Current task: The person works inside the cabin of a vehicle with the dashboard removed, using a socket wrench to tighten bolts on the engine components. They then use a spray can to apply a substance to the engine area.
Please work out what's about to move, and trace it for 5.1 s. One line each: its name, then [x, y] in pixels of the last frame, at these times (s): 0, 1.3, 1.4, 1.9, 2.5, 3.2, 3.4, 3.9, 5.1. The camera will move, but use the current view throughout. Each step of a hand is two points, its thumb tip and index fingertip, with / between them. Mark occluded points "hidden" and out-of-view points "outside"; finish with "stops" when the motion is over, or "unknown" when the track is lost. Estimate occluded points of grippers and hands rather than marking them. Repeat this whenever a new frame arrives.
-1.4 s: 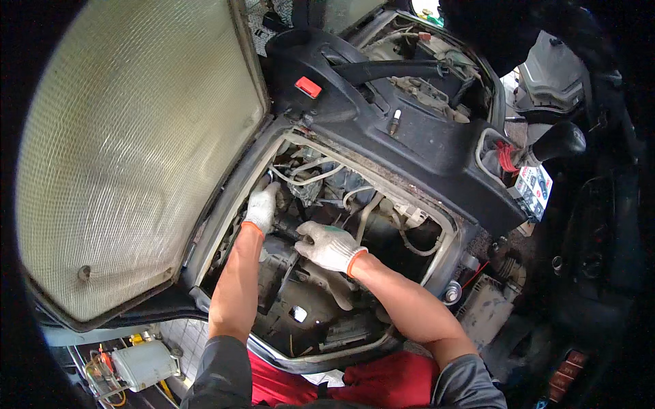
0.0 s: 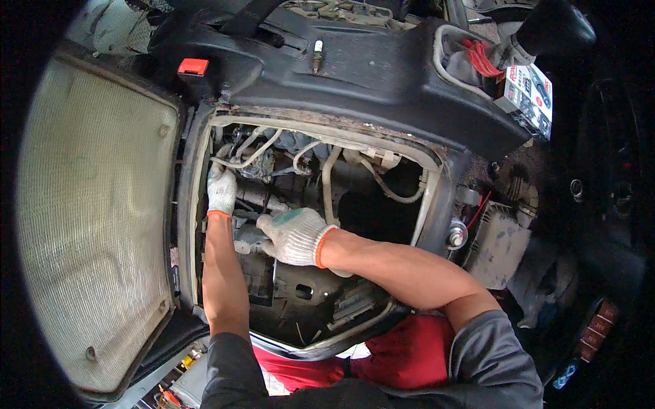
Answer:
left hand: [230, 165]/[227, 148] [227, 163]/[224, 149] [227, 164]/[223, 151] [225, 159]/[220, 143] [232, 169]/[221, 159] [246, 165]/[234, 156] [240, 169]/[228, 159] [228, 158]/[229, 155] [228, 164]/[231, 161]
right hand: [264, 244]/[270, 227] [267, 243]/[273, 231] [267, 244]/[273, 232] [265, 245]/[272, 233] [266, 242]/[273, 226] [257, 141]/[253, 129] [252, 137]/[249, 129] [251, 133]/[251, 126] [246, 129]/[251, 124]

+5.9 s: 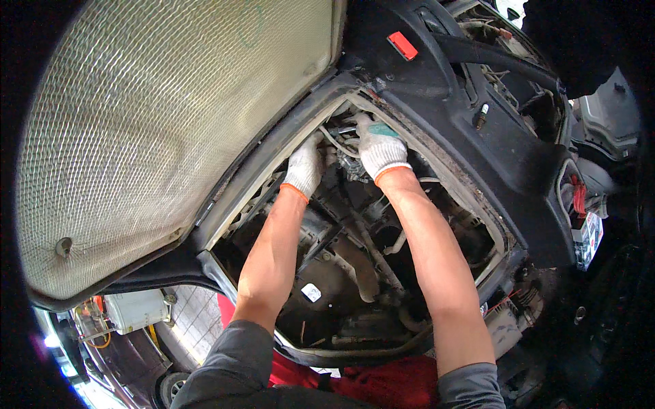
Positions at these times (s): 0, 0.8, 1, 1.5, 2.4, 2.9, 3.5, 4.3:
left hand: [319, 132]/[327, 134] [315, 134]/[306, 135] [331, 150]/[323, 149] [311, 124]/[307, 127] [320, 140]/[312, 139] [300, 120]/[312, 119] [314, 138]/[306, 135] [315, 141]/[308, 139]
right hand: [366, 132]/[361, 119] [361, 129]/[359, 123] [357, 122]/[352, 118] [361, 127]/[361, 123] [349, 124]/[353, 116] [335, 118]/[336, 114] [338, 133]/[340, 129] [345, 137]/[345, 132]

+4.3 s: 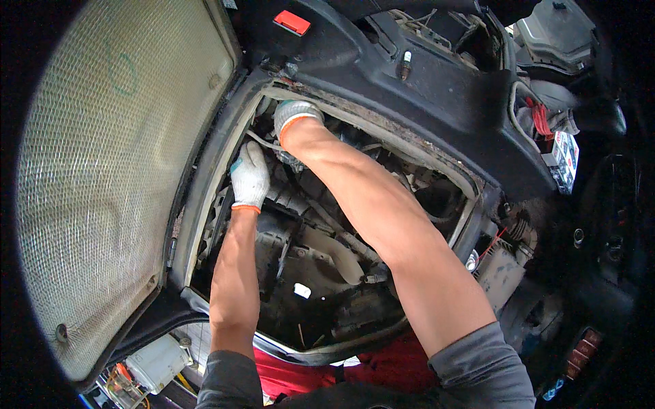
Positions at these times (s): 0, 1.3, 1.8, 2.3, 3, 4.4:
left hand: [253, 144]/[248, 144] [264, 136]/[252, 129] [270, 147]/[257, 142] [273, 149]/[261, 148] [291, 161]/[274, 160] [294, 149]/[281, 155]
right hand: [284, 130]/[283, 125] [290, 111]/[293, 98] [290, 114]/[292, 108] [287, 122]/[288, 118] [286, 117]/[289, 114] [306, 104]/[307, 100]

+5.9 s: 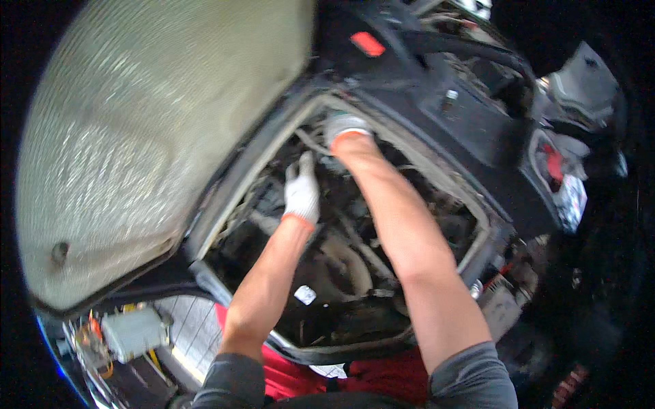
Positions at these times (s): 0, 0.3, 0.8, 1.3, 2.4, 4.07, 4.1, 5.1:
left hand: [303, 155]/[303, 157] [285, 132]/[297, 134] [283, 125]/[291, 131] [292, 128]/[297, 133] [291, 126]/[297, 127] [292, 132]/[299, 138] [292, 135]/[300, 140] [321, 160]/[326, 162]
right hand: [328, 121]/[330, 115] [324, 119]/[327, 117] [328, 116]/[330, 113] [329, 123]/[331, 123] [332, 119]/[332, 113] [335, 123]/[337, 120] [335, 123]/[337, 121] [342, 156]/[342, 144]

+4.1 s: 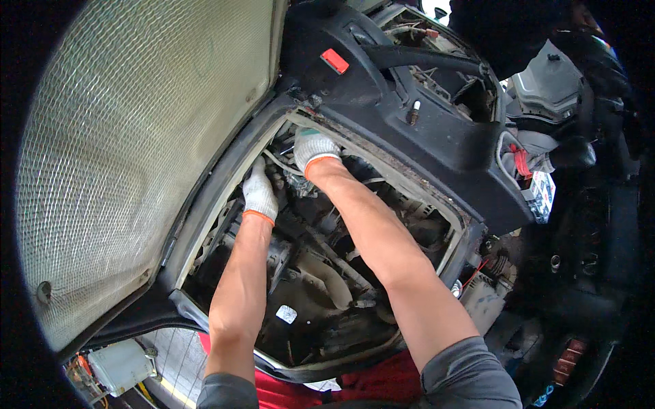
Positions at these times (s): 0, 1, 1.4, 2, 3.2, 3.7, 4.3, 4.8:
left hand: [259, 155]/[267, 160] [289, 179]/[294, 181] [298, 179]/[304, 178] [309, 179]/[307, 180] [311, 134]/[301, 131] [304, 133]/[294, 128] [297, 133]/[286, 128] [304, 133]/[292, 128]
right hand: [301, 141]/[302, 138] [310, 174]/[309, 162] [312, 196]/[319, 187] [317, 187]/[323, 178] [342, 172]/[344, 168] [333, 169]/[334, 168] [314, 177]/[320, 178] [301, 187]/[303, 185]

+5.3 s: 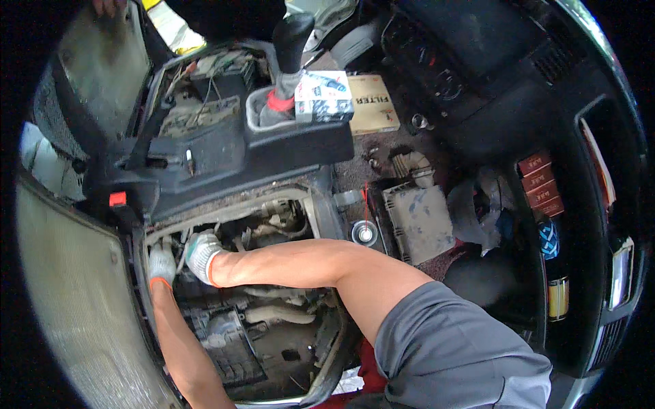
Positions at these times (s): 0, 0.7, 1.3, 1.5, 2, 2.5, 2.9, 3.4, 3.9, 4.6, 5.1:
chrome ratchet socket wrench: hidden hidden hidden hidden hidden [207, 277] [251, 275] [276, 255] [274, 260] [271, 266] [276, 267]
left hand: [164, 236]/[160, 238] [166, 234]/[164, 241] [173, 226]/[172, 226] [175, 228]/[172, 223] [179, 238]/[179, 234] [188, 235]/[183, 232] [187, 233]/[184, 233] [196, 231]/[196, 233] [192, 236]/[191, 236] [188, 240]/[188, 241] [190, 240]/[190, 244]
right hand: [201, 260]/[200, 255] [193, 265]/[194, 260] [195, 253]/[193, 246] [199, 254]/[201, 252] [203, 255]/[204, 252] [222, 265]/[217, 261] [284, 260]/[270, 250] [309, 250]/[295, 241] [308, 253]/[290, 244] stops

